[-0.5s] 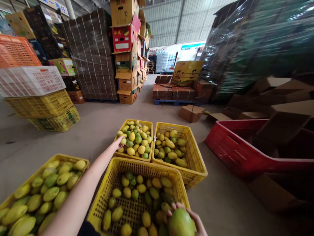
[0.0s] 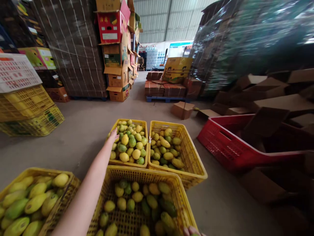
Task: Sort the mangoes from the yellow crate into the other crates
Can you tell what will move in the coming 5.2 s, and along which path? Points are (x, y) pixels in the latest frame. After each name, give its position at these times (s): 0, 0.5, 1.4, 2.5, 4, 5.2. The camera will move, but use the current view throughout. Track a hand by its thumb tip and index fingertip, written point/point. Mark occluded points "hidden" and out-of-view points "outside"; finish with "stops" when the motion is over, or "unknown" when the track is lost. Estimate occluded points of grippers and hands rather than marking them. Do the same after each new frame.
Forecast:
round green mango: outside outside (167, 190) hidden hidden hidden
large wrinkled yellow mango: hidden hidden hidden hidden (152, 199) outside
left hand: (118, 127)/(119, 129) (113, 187)/(114, 183) outside outside/(102, 231) outside unknown

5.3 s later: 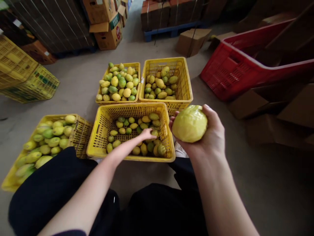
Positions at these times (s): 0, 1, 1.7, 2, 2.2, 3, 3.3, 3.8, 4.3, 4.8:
large wrinkled yellow mango: (190, 124) (129, 130) (120, 127) (114, 127) (119, 126) (123, 124) (121, 127) (114, 128) (116, 124) (114, 123)
small wrinkled yellow-green mango: hidden (106, 127) (107, 126) (99, 124) (95, 124) (85, 128) (85, 127) (85, 124) (81, 124) (89, 123)
right hand: (200, 106)/(188, 108) (133, 117)/(130, 117) (118, 121)/(124, 114) (107, 128)/(119, 115) (121, 115)/(122, 113) (127, 112)/(119, 111) (125, 114)/(117, 114) (109, 126)/(116, 114) (109, 132)/(113, 110) (109, 131)/(114, 113)

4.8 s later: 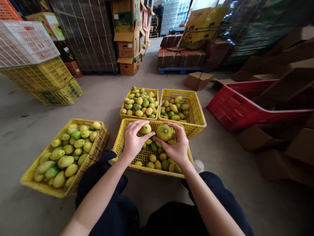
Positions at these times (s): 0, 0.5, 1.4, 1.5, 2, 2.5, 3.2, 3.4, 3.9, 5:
large wrinkled yellow mango: (165, 132) (161, 138) (170, 135) (170, 134) (171, 134) (165, 136) (161, 135) (161, 135) (168, 133) (169, 134)
small wrinkled yellow-green mango: (145, 129) (146, 134) (139, 132) (138, 132) (139, 133) (139, 132) (140, 133) (140, 134) (137, 131) (140, 132)
left hand: (154, 132)/(149, 123) (143, 122)/(148, 130) (136, 122)/(142, 124) (137, 122)/(143, 123) (137, 123)/(143, 123) (137, 127)/(144, 125) (136, 125)/(141, 125) (138, 130)/(142, 126) (135, 122)/(144, 125) (138, 123)/(147, 125)
right hand: (158, 138)/(168, 125) (163, 127)/(156, 131) (171, 132)/(164, 127) (170, 132)/(163, 126) (170, 131)/(162, 124) (168, 127)/(162, 127) (166, 130)/(159, 127) (165, 132)/(158, 127) (174, 125)/(161, 125) (176, 126)/(162, 126)

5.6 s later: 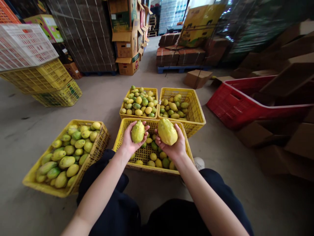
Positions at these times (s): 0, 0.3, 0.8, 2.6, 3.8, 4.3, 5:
large wrinkled yellow mango: (167, 132) (164, 132) (160, 130) (156, 127) (149, 131) (147, 135) (175, 134)
small wrinkled yellow-green mango: (138, 132) (139, 132) (140, 127) (136, 124) (136, 131) (136, 139) (133, 110)
left hand: (137, 123)/(145, 122) (137, 124)/(143, 124) (136, 124)/(146, 123) (144, 125)/(139, 121) (134, 121)/(140, 123) (138, 130)/(139, 133) (136, 112)/(130, 107)
right hand: (174, 124)/(161, 125) (169, 124)/(161, 124) (165, 125)/(159, 124) (152, 133)/(156, 124) (146, 130)/(145, 126) (143, 129)/(143, 131) (172, 126)/(172, 127)

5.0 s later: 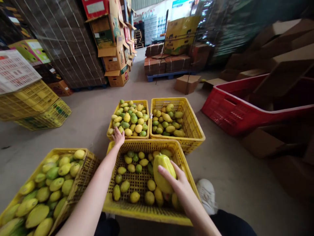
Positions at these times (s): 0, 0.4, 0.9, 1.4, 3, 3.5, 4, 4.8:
large wrinkled yellow mango: (164, 173) (164, 178) (166, 178) (163, 183) hidden hidden hidden hidden
left hand: (124, 131)/(117, 127) (123, 128)/(116, 126) (120, 127)/(115, 124) (125, 146)/(126, 140) unknown
right hand: (158, 164)/(161, 158) (157, 167)/(158, 167) (159, 167)/(160, 166) (156, 172)/(156, 171) (144, 189)/(146, 186) (156, 179)/(159, 176) (153, 166)/(153, 161) (158, 170)/(157, 163)

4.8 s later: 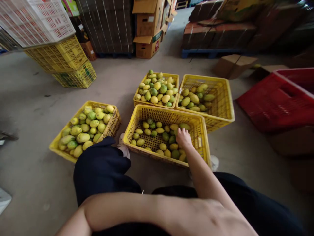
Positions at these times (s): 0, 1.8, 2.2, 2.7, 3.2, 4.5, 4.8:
ridged olive-yellow mango: hidden (260, 142) (210, 138) (198, 125) (186, 125) (169, 118) (166, 117)
green mango with pale patch: hidden (185, 132) (165, 120) (173, 120) (167, 121) (151, 117) (150, 116)
left hand: outside (187, 129)/(185, 131) (161, 113)/(172, 123) (172, 119)/(173, 119) (161, 107)/(168, 111) (148, 107)/(154, 101) (144, 108)/(151, 101)
right hand: (178, 135)/(178, 131) (274, 128)/(259, 129) (218, 131)/(211, 129) (204, 122)/(200, 121) (195, 114)/(181, 120) (171, 116)/(163, 115) (173, 115)/(163, 113)

